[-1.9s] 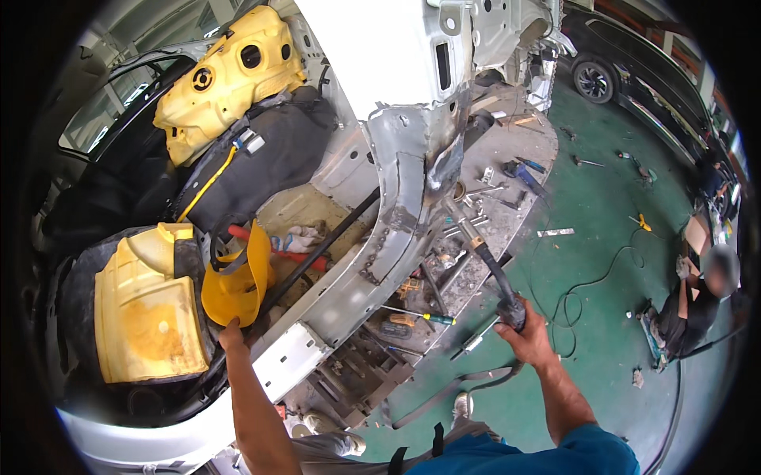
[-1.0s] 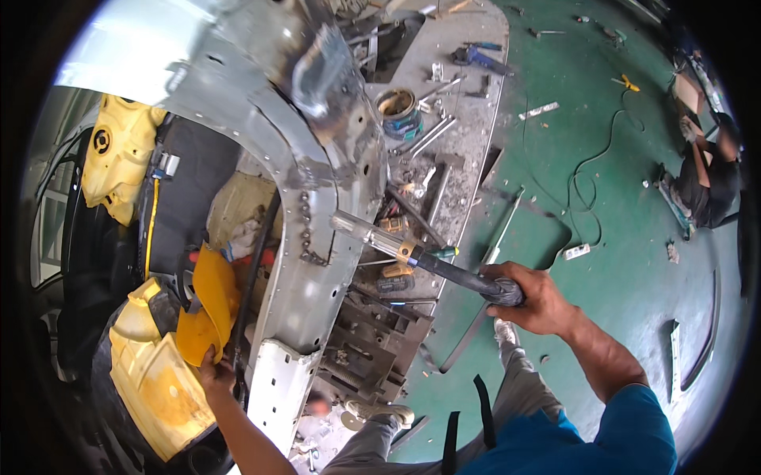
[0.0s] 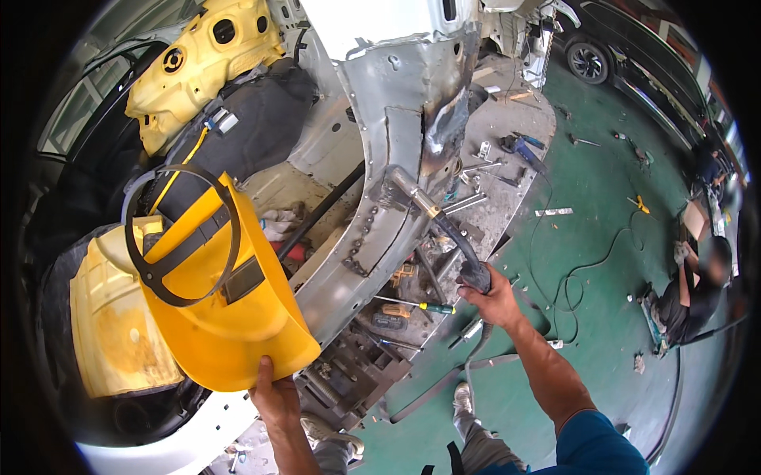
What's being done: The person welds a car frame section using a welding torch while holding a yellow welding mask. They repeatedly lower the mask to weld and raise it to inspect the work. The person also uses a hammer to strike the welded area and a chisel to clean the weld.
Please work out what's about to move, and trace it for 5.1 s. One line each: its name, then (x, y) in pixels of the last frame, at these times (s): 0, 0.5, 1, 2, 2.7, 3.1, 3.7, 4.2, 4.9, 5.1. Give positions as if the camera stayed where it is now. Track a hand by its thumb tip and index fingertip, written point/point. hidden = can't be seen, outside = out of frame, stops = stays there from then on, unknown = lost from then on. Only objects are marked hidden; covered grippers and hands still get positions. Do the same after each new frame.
yellow welding mask: (224, 291) (253, 273) (338, 246) (383, 206) (266, 219) (172, 284) (213, 260) (318, 228) (379, 221) (377, 217)
welding torch with red handle: (459, 241) (455, 241) hidden hidden (465, 260) (453, 250) (452, 244) (473, 272) (467, 263) (465, 261)
left hand: (264, 358)/(252, 339) (287, 356)/(274, 338) (336, 359)/(316, 335) (361, 321)/(339, 292) (291, 324)/(280, 302) (237, 352)/(241, 331) (265, 337)/(260, 314) (325, 325)/(310, 302) (355, 325)/(331, 294) (357, 323)/(331, 290)

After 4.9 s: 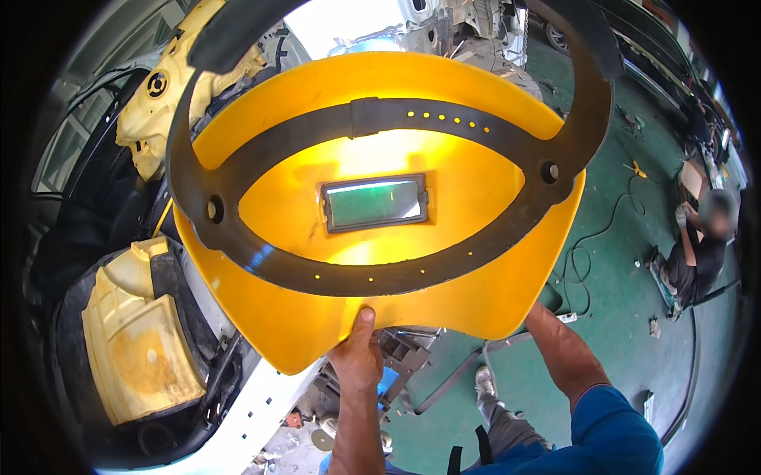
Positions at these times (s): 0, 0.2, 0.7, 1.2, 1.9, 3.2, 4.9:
yellow welding mask: (378, 208) (376, 204) (222, 228) (173, 279) (378, 214) (390, 213) (203, 286)
left hand: (367, 312)/(341, 286) (369, 310)/(340, 282) (260, 332)/(262, 300) (235, 360)/(239, 343) (365, 325)/(352, 308) (345, 326)/(328, 309) (260, 340)/(253, 326)
right hand: (474, 280)/(471, 257) (472, 279)/(469, 257) (472, 286)/(474, 266) (472, 283)/(475, 265) (470, 284)/(475, 268) (473, 289)/(476, 275) (474, 293)/(478, 277)

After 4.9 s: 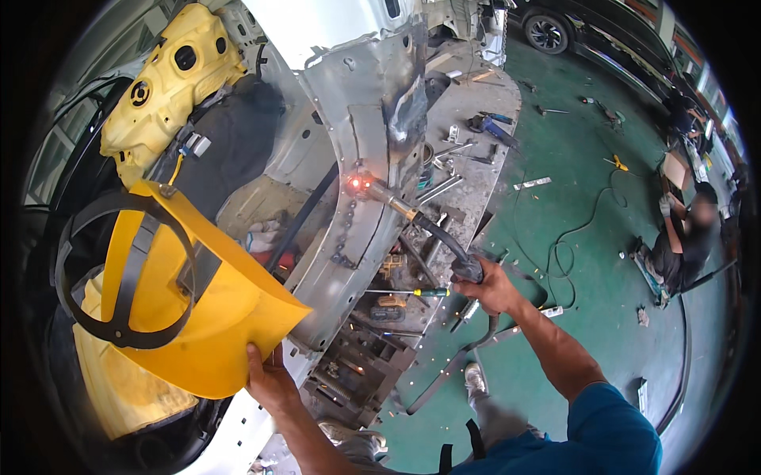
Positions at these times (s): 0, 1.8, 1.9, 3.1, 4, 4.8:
yellow welding mask: (190, 294) (380, 223) (378, 223) (216, 262) (220, 269) (392, 231)
left hand: (248, 346)/(241, 333) (354, 325)/(340, 311) (354, 325)/(339, 310) (271, 339)/(261, 325) (265, 341)/(258, 329) (362, 329)/(348, 313)
right hand: (456, 290)/(459, 275) (466, 286)/(463, 271) (466, 286)/(463, 271) (459, 289)/(464, 275) (455, 285)/(460, 275) (478, 282)/(475, 269)

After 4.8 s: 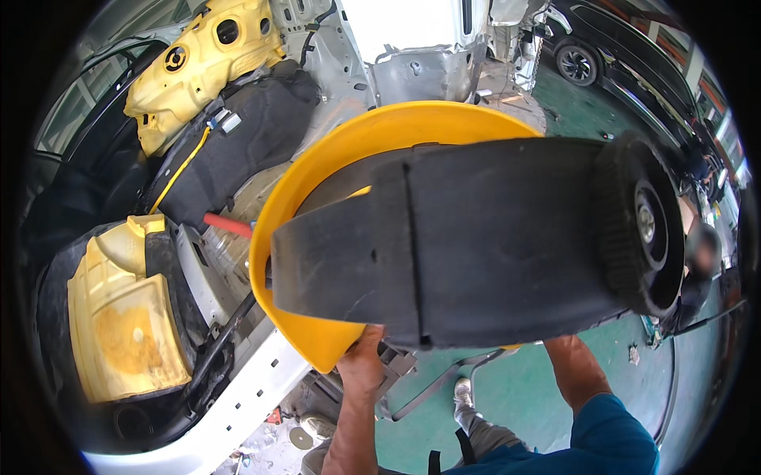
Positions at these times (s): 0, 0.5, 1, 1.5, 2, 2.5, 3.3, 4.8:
yellow welding mask: (422, 235) (413, 232) (205, 271) (185, 282) (185, 285) (191, 283) (317, 224) (209, 256)
welding torch with red handle: hidden hidden (470, 253) (464, 250) (468, 252) (465, 244) (482, 261) (464, 236)
left hand: (379, 327)/(367, 309) (366, 320)/(354, 304) (261, 329)/(255, 314) (242, 337)/(238, 321) (241, 337)/(237, 322) (244, 336)/(242, 321) (322, 319)/(310, 304) (258, 326)/(250, 313)
right hand: (495, 296)/(492, 284) (494, 295)/(490, 283) (479, 301)/(484, 290) (475, 299)/(480, 290) (475, 301)/(480, 292) (469, 293)/(474, 283) (471, 286)/(477, 276) (469, 286)/(473, 278)

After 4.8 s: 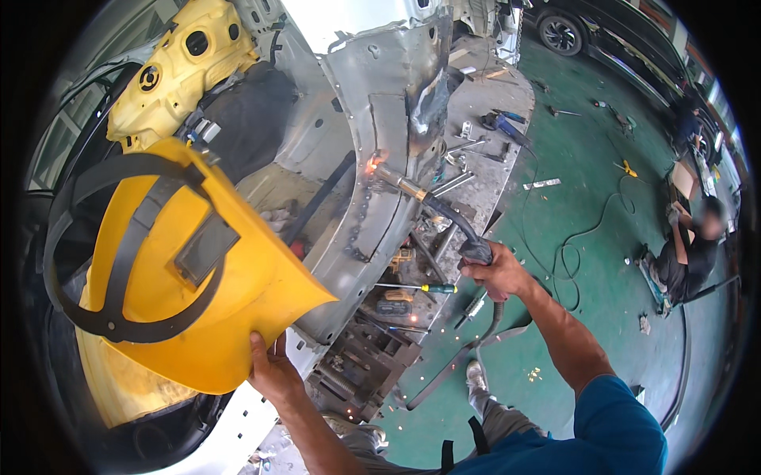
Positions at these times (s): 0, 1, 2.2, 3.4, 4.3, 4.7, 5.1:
yellow welding mask: (196, 271) (377, 218) (277, 228) (200, 275) (186, 313) (192, 310) (198, 305)
welding torch with red handle: (454, 220) hidden (463, 232) (463, 233) (470, 278) (512, 266) (533, 244)
left hand: (251, 335)/(244, 322) (345, 313)/(331, 297) (298, 321)/(286, 306) (254, 340)/(246, 327) (238, 353)/(234, 341) (241, 350)/(234, 336) (236, 347)/(232, 338)
right hand: (464, 272)/(468, 263) (469, 275)/(466, 262) (462, 275)/(465, 264) (468, 287)/(475, 277) (478, 327)/(483, 302) (499, 309)/(508, 295) (515, 278)/(523, 275)

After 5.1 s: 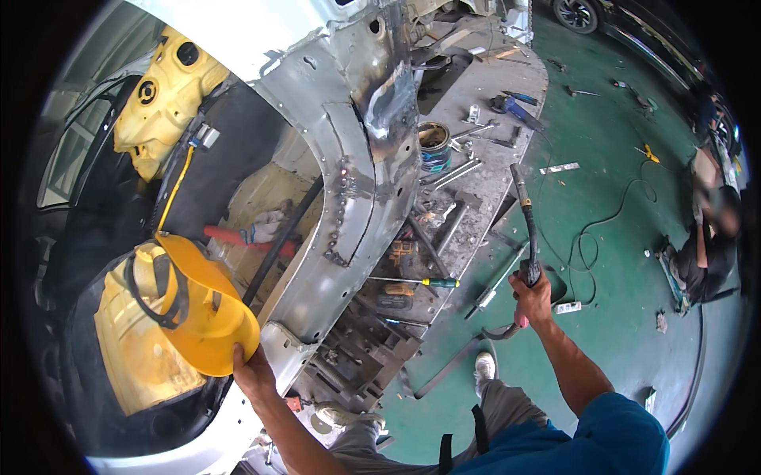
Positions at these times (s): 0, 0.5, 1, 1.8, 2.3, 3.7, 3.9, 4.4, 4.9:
yellow welding mask: (200, 306) (201, 303) (205, 269) (186, 276) (195, 295) (223, 276) stops
welding torch with red handle: (531, 243) (514, 222) (495, 176) (491, 174) (541, 216) stops
metal-handled hammer: (426, 247) (426, 247) (426, 247) (426, 247) (426, 247) (516, 304) (479, 303) (426, 265) (391, 150)
left hand: (234, 343)/(232, 334) (226, 346)/(226, 338) (206, 329)/(212, 320) (198, 345)/(197, 341) (205, 343)/(205, 334) (213, 327)/(212, 336) (218, 329)/(213, 335) stops
right hand: (512, 279)/(521, 276) (507, 240)/(516, 236) (496, 198)/(503, 190) (487, 190)/(500, 183) (466, 230)/(472, 222) (512, 333)/(520, 331) (488, 330)/(498, 324) (470, 290)/(474, 259) (439, 159)/(458, 141)

